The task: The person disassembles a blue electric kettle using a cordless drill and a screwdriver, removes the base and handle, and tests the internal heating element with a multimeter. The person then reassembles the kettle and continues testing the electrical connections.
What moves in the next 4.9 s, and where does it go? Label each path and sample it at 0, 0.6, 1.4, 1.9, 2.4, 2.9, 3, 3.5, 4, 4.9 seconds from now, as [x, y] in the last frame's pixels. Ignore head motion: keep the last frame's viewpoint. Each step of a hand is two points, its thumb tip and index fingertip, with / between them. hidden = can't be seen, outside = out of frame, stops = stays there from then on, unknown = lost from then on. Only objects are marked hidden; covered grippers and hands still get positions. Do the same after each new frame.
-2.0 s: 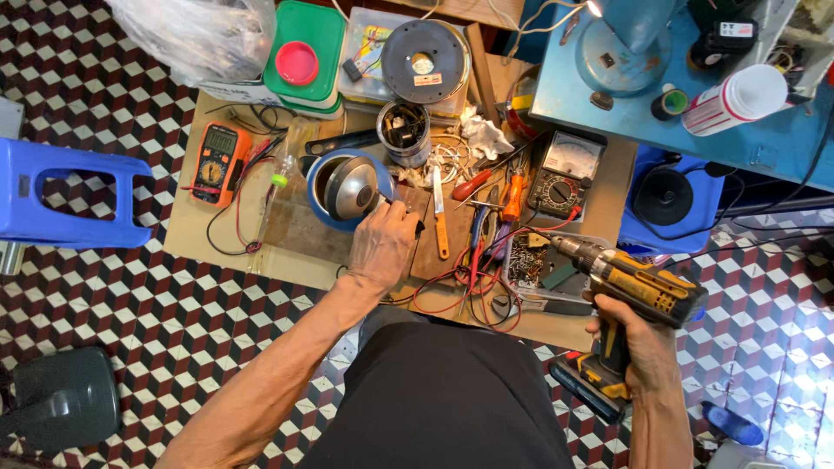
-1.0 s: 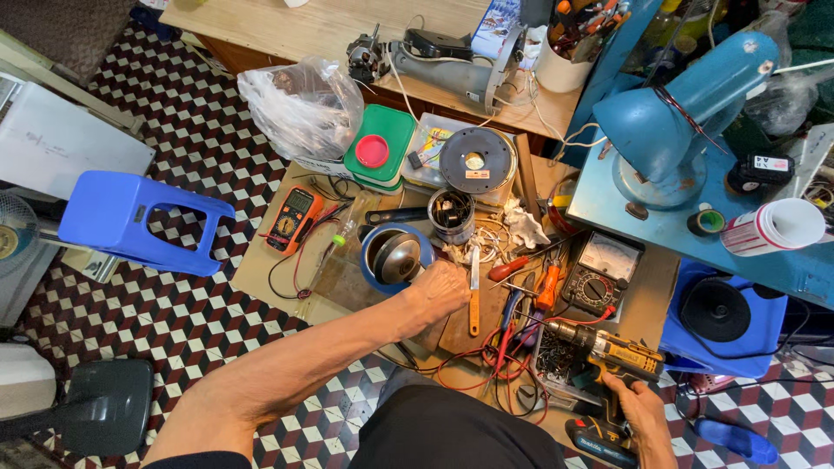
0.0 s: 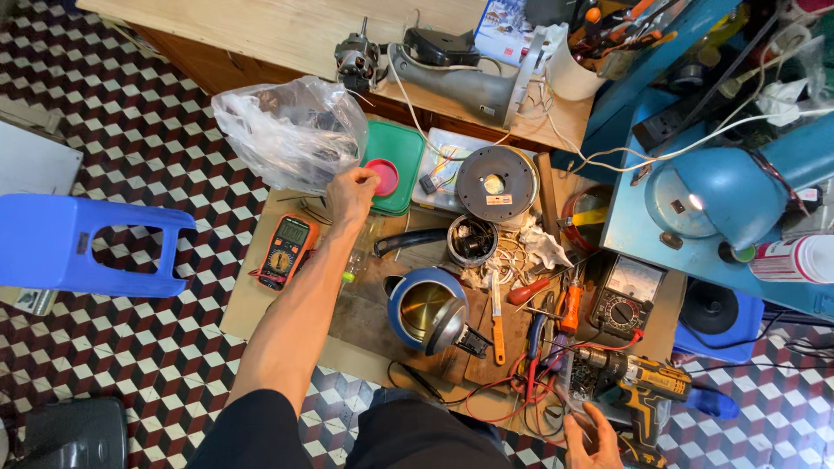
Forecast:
blue electric kettle with steel lid: [430, 311] [430, 311] [422, 297] [427, 296] [426, 298] [427, 295] [427, 293] [425, 294] [420, 297] [418, 300]
small black kettle switch: [480, 347] [480, 347] [472, 336] [474, 333] [480, 336] [482, 337] [484, 336] [500, 340] [496, 345] [491, 346]
left hand: [377, 176]/[374, 176] [347, 272]/[358, 278] [437, 329]/[421, 315] [442, 327]/[425, 310] [444, 329]/[432, 312] [445, 329]/[431, 310] [445, 329]/[432, 311] [441, 329]/[423, 319] [430, 329]/[414, 319] [443, 358]/[436, 343]
right hand: [566, 405]/[589, 393] [531, 364]/[537, 346] [463, 340]/[472, 318] [472, 336]/[481, 325] [475, 337]/[486, 326] [485, 342]/[491, 326] [480, 342]/[487, 319] [489, 343]/[502, 329] [501, 351]/[506, 338] [500, 346]/[496, 333]

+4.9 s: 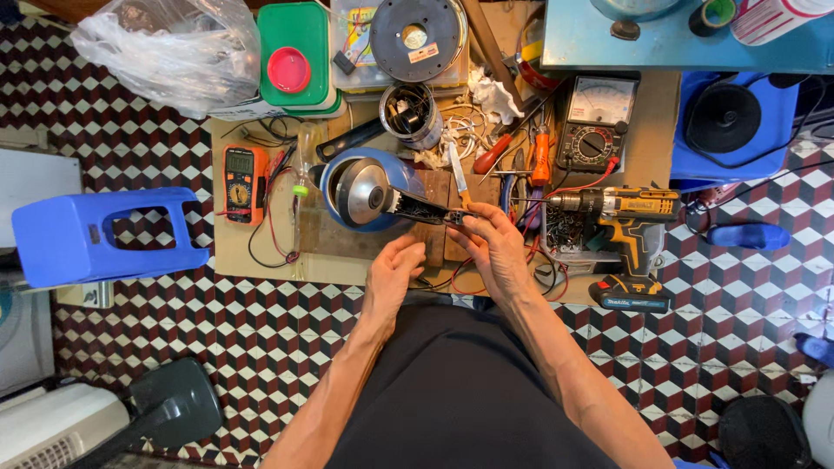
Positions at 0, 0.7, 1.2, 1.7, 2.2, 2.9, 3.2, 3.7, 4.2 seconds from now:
small black kettle switch: [456, 218] [466, 223] [470, 220] [475, 223] [475, 221] [477, 219] [479, 217] [473, 200] [459, 195]
left hand: [419, 246]/[417, 236] [438, 240]/[434, 241] [448, 231]/[449, 185] [444, 220]/[448, 202] [454, 217]/[460, 207] [461, 230]/[467, 204] [462, 227]/[468, 206] [456, 215]/[462, 190] [450, 211]/[458, 171]
right hand: [471, 218]/[469, 208] [484, 222]/[480, 214] [492, 220]/[487, 211] [494, 225]/[487, 215] [499, 221]/[495, 212] [502, 214]/[491, 208] [501, 211]/[488, 208] [503, 206]/[486, 199] [479, 192]/[467, 196]

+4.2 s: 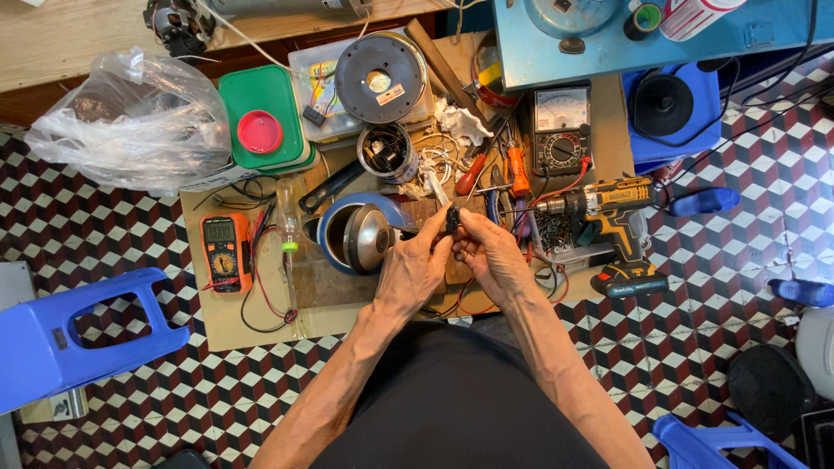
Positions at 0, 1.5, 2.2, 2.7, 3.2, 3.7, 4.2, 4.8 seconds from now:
small black kettle switch: [452, 220] [414, 274] [414, 277] [419, 277] [440, 284] [451, 267] stops
red and black multimeter probes: hidden [504, 257] [447, 315] [464, 315] [515, 249] [475, 259] stops
left hand: [448, 238]/[447, 198] [427, 282]/[424, 260] [416, 281]/[425, 261] [414, 282]/[427, 267] [436, 288]/[443, 269] [441, 279]/[440, 258] [436, 279]/[439, 260] [448, 272]/[443, 260]
right hand: [470, 214]/[458, 220] [501, 282]/[501, 271] [457, 319]/[457, 316] [472, 325]/[471, 307] [516, 274]/[530, 229] [487, 273]/[477, 272] [475, 272]/[467, 273] [473, 271]/[467, 271]

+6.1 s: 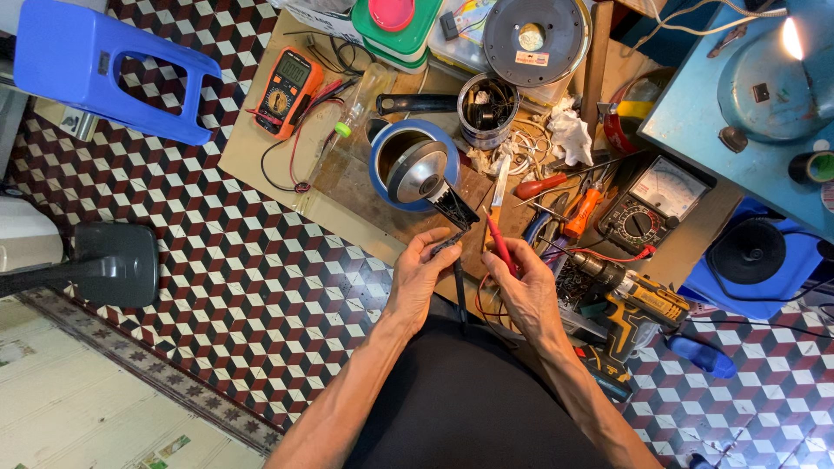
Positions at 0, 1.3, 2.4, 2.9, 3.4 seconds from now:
small black kettle switch: [446, 244] [435, 225] [438, 224] [440, 226] [441, 237]
red and black multimeter probes: [499, 246] [474, 244] [472, 245] [470, 246] [460, 259]
left hand: [454, 249]/[446, 234] [417, 222]/[434, 227] [419, 214]/[440, 220] [421, 217]/[439, 222] [425, 224]/[446, 233]
right hand: [489, 257]/[490, 248] [466, 262]/[459, 247] [468, 262]/[459, 250] [466, 263]/[457, 250] [455, 271]/[448, 273]

